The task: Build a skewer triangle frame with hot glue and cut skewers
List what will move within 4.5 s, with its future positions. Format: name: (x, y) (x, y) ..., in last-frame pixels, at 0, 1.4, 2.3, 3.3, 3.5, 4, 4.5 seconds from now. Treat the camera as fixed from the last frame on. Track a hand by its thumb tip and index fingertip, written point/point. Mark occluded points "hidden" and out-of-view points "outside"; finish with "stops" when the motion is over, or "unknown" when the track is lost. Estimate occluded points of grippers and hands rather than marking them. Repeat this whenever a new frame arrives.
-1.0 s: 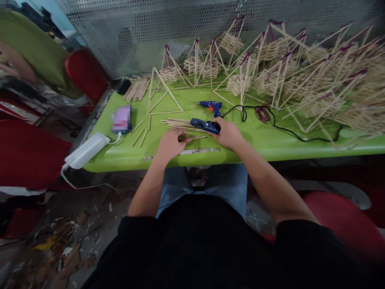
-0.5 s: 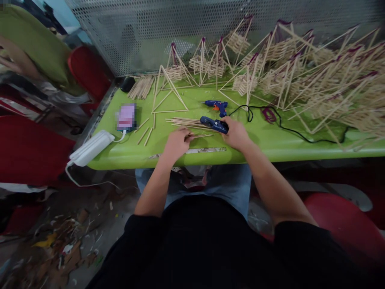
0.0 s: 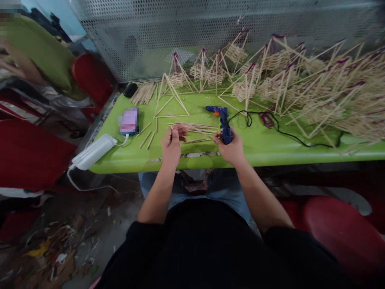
blue pipe cutter: (226, 128) (221, 135) (221, 125) (191, 132) (193, 135) stops
small bunch of wooden skewers: (175, 126) (196, 141) (172, 122) (187, 119) (193, 119) (192, 114) (191, 113)
left hand: (174, 127)/(181, 127) (182, 142)/(187, 142) (174, 130)/(178, 135) (180, 134)/(181, 141) (181, 135)/(183, 142) (182, 131)/(181, 145) (181, 130)/(181, 144)
right hand: (214, 138)/(220, 135) (218, 140)/(219, 128) (215, 132)/(219, 123) (201, 133)/(190, 125) (203, 136)/(192, 127) (202, 138)/(193, 130) (200, 138)/(197, 133)

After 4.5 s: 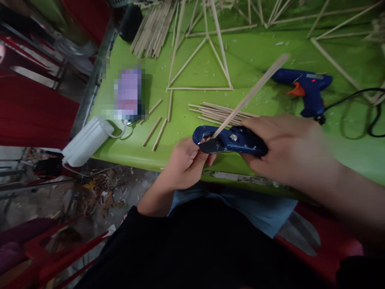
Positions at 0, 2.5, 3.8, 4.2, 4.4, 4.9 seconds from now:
blue pipe cutter: (232, 140) hidden outside (357, 40) (338, 56) (265, 117)
small bunch of wooden skewers: (248, 98) (249, 146) hidden hidden hidden hidden
small bunch of wooden skewers: hidden hidden (227, 111) (144, 111) (157, 117) (205, 122)
left hand: (214, 142)/(208, 162) (231, 152)/(240, 137) (207, 121)/(208, 123) (184, 132)/(184, 136) (193, 133)/(188, 134) (215, 154)/(218, 155)

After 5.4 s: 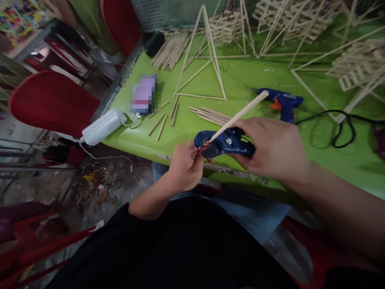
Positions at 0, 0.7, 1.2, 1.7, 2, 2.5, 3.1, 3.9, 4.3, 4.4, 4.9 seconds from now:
blue pipe cutter: (227, 143) (224, 141) (224, 141) (224, 144) (224, 145) (218, 155) (205, 151) (198, 146) (293, 52) (344, 30) outside
small bunch of wooden skewers: (236, 119) (229, 111) (228, 109) (225, 112) (224, 112) (207, 131) (191, 133) (182, 153) (210, 142) (225, 138) hidden
left hand: (211, 146)/(211, 160) (211, 145)/(209, 159) (209, 142)/(211, 153) (211, 144)/(209, 158) (211, 145)/(206, 162) (197, 161)/(205, 168) (187, 154)/(197, 161) (186, 155)/(193, 160) (205, 143)/(214, 138) (217, 140)/(226, 137) (227, 125)/(224, 128)
right hand: (230, 147)/(228, 130) (227, 147)/(232, 139) (224, 150)/(237, 145) (224, 153)/(236, 151) (224, 154)/(235, 150) (212, 163)/(226, 161) (196, 160)/(216, 164) (192, 151)/(218, 162) (268, 70)/(272, 104) (323, 50)/(293, 94) (384, 37)/(323, 92)

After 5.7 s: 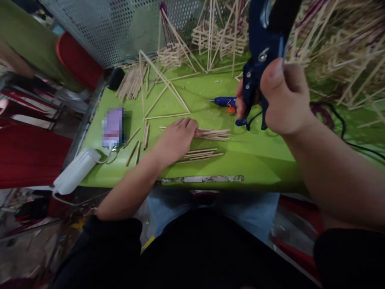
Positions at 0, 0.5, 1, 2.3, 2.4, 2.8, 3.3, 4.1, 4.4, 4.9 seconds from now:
blue pipe cutter: (266, 56) (258, 67) (222, 106) (200, 156) (199, 156) (198, 161) (195, 166) (156, 167) (152, 169) (230, 81)
small bunch of wooden skewers: (199, 132) (135, 135) (139, 133) (193, 139) (192, 139) (188, 137) (178, 147) (152, 157) (150, 172) (199, 148)
left hand: (190, 131)/(194, 133) (151, 140)/(155, 146) (160, 147)/(164, 151) (185, 167)/(191, 180) (185, 168)/(191, 180) (184, 174)/(190, 187) (180, 180)/(185, 194) (152, 169)/(157, 177) (152, 173)/(156, 179) (197, 150)/(194, 153)
right hand: (268, 56)/(244, 97) (264, 73)/(234, 107) (209, 139)/(216, 120) (194, 172)/(202, 146) (194, 172)/(202, 148) (193, 179)/(205, 157) (188, 181)/(205, 167) (147, 164)/(181, 170) (146, 169)/(183, 175) (245, 54)/(223, 102)

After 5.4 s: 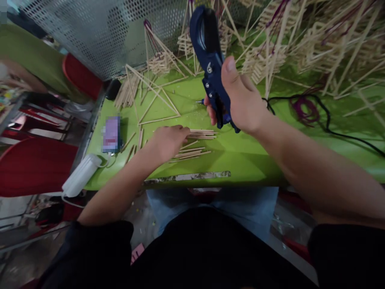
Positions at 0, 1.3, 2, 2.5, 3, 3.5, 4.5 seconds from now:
blue pipe cutter: (212, 68) (203, 84) (194, 97) (190, 103) (178, 120) (184, 152) (178, 168)
small bunch of wooden skewers: hidden hidden (123, 158) (121, 163) (132, 151) (152, 148) (167, 150)
right hand: (222, 52)/(208, 105) (205, 69)/(202, 110) (209, 77)/(191, 119) (204, 97)/(193, 129) (181, 133)/(194, 138) (177, 168)/(186, 141) (172, 186)/(186, 156)

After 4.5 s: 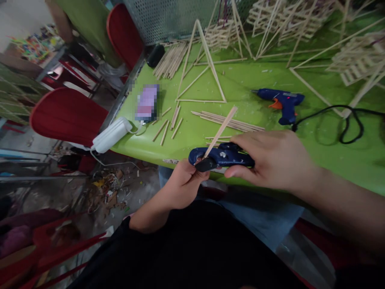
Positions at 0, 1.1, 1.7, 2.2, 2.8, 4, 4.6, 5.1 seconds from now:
blue pipe cutter: (222, 157) (204, 154) (192, 151) (192, 150) (284, 83) (295, 71) (307, 69) (268, 100)
small bunch of wooden skewers: (220, 133) (192, 136) (181, 137) (183, 160) (201, 142) hidden hidden hidden
small bunch of wooden skewers: hidden hidden hidden hidden hidden (225, 122) (217, 92) (165, 118)
left hand: (211, 167)/(202, 182) (195, 160)/(194, 170) (179, 155)/(186, 163) (184, 161)/(191, 170) (205, 145)/(208, 141) (219, 122)/(217, 125) (207, 112)/(201, 121) (180, 130)/(183, 137)
right hand: (223, 175)/(228, 146) (197, 159)/(220, 168) (185, 152)/(213, 166) (186, 153)/(215, 166) (297, 79)/(275, 117) (314, 77)/(282, 112) (341, 66)/(286, 114) (287, 109)/(263, 135)

